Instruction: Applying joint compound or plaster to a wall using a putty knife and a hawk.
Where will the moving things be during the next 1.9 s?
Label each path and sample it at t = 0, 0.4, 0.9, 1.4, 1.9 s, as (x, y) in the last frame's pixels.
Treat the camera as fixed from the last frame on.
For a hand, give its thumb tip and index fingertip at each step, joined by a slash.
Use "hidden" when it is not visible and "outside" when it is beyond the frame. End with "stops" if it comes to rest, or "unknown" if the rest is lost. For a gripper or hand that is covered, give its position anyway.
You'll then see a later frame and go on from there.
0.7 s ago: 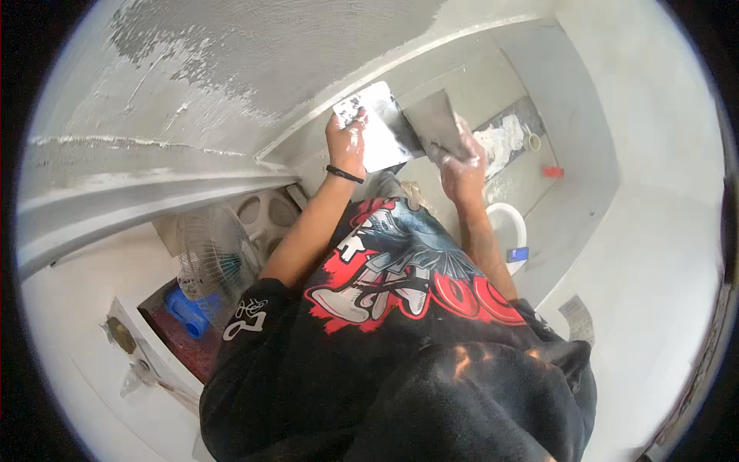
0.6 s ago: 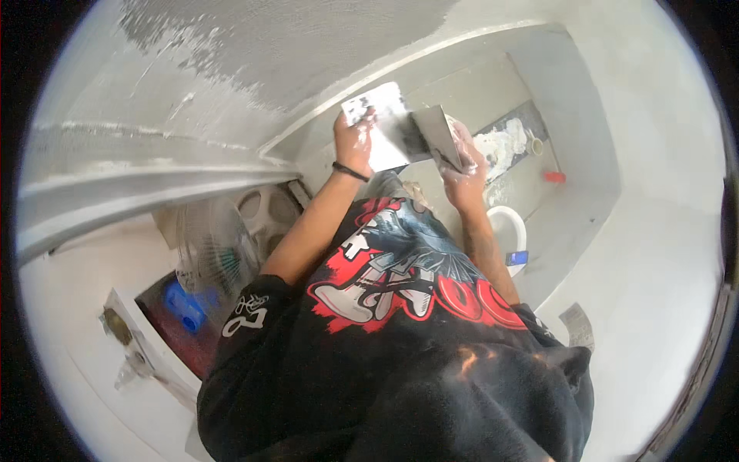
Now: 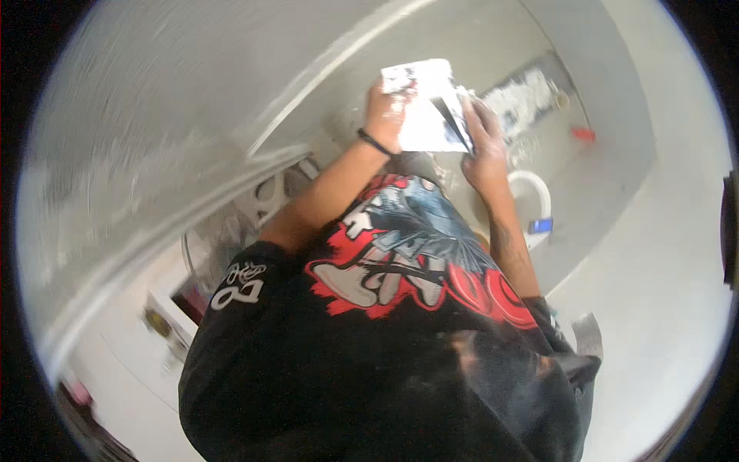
large plaster-covered metal scraper plate: (424, 106) (434, 118) (415, 132) (408, 136) (418, 128)
small metal putty knife: (453, 124) (443, 202) (451, 176) (491, 128) (492, 114)
left hand: (416, 90)/(421, 82) (423, 97)/(438, 84) (420, 117)/(428, 117) (407, 130)/(411, 129) (422, 124)/(420, 126)
right hand: (475, 147)/(465, 103) (442, 218)/(443, 212) (459, 175)/(468, 181) (488, 133)/(493, 130) (485, 122)/(489, 116)

